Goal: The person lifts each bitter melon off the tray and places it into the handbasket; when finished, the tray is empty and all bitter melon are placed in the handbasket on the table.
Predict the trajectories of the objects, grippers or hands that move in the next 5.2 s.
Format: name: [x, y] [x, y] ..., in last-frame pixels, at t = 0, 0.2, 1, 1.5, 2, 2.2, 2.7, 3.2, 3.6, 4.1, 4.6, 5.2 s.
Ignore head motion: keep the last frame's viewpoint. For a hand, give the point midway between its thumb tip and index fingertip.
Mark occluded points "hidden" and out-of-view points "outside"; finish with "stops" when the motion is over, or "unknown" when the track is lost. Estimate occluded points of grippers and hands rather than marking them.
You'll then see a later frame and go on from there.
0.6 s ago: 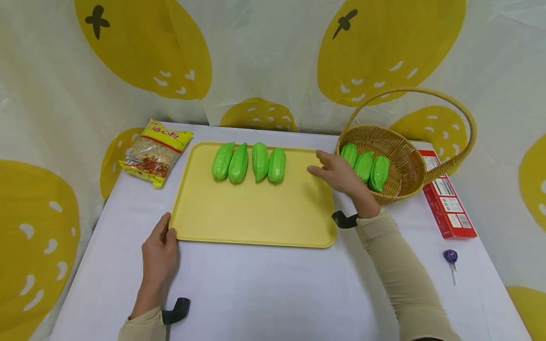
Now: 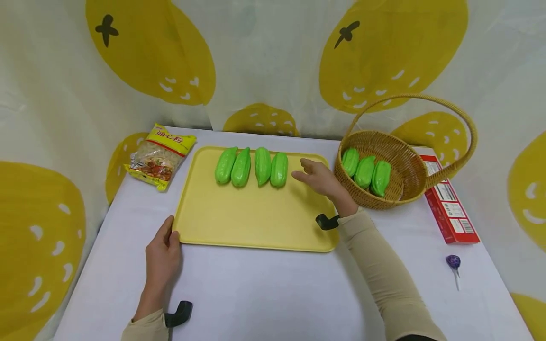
green bitter melon: [279, 170] [279, 170] [279, 170] [278, 169] [278, 169] [280, 169] [281, 168] [287, 166] [299, 163] [318, 163] [336, 164] [357, 164]
right hand: [302, 165] [299, 165] [289, 164] [284, 166] [284, 167] [287, 166] [288, 164] [296, 161] [308, 158] [329, 159] [346, 160] [367, 161]

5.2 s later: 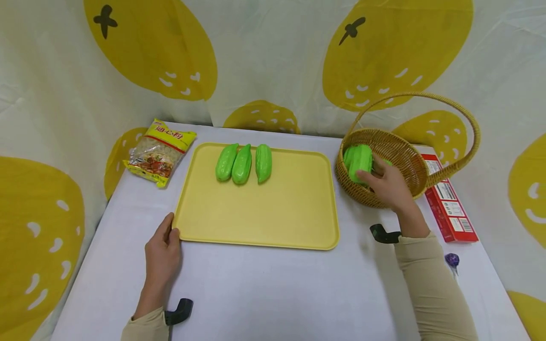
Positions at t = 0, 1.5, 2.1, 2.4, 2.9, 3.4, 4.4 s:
green bitter melon: [360, 163] [398, 172] [400, 173] [400, 173] [400, 173] [399, 179] [399, 179]
right hand: [369, 160] [404, 170] [406, 173] [408, 173] [408, 173] [413, 162] [367, 161]

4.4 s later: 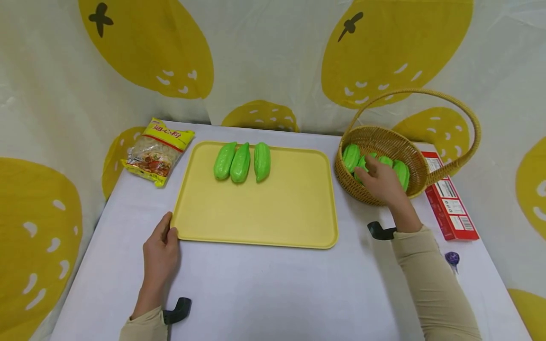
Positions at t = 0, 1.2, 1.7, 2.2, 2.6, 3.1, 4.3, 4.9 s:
right hand: [366, 159] [330, 156] [311, 160] [296, 161] [286, 161] [275, 159] [265, 161] [267, 161]

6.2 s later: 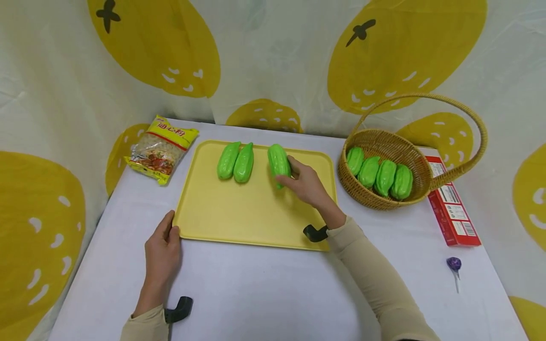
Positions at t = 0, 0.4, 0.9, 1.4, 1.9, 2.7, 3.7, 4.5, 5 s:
green bitter melon: [279, 164] [291, 160] [310, 158] [324, 159] [335, 161] [352, 159] [367, 159] stops
right hand: [286, 164] [298, 160] [316, 157] [333, 161] [344, 162] [362, 161] [376, 157] stops

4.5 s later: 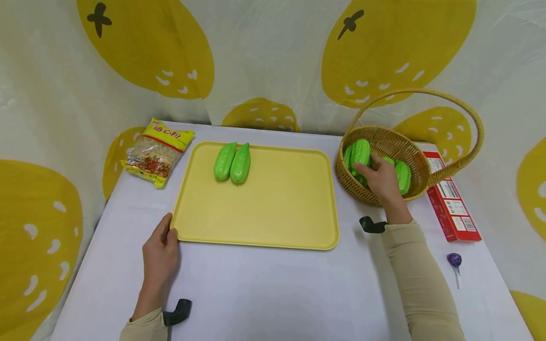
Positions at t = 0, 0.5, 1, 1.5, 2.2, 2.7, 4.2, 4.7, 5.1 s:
right hand: [370, 156] [370, 156] [370, 157] [375, 156] [363, 147] [335, 153] [275, 165] [262, 168] [253, 168]

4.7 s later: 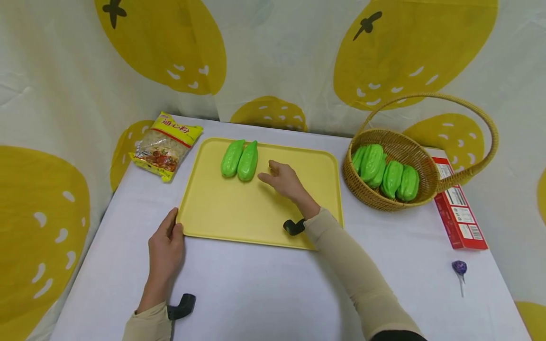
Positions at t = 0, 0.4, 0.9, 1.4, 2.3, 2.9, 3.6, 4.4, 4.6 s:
green bitter melon: [247, 162] [247, 162] [247, 162] [246, 160] [251, 161] [252, 161] [265, 158] [299, 152] [309, 152]
right hand: [269, 166] [260, 166] [249, 169] [250, 167] [256, 167] [261, 167] [275, 165] [310, 161] [320, 161]

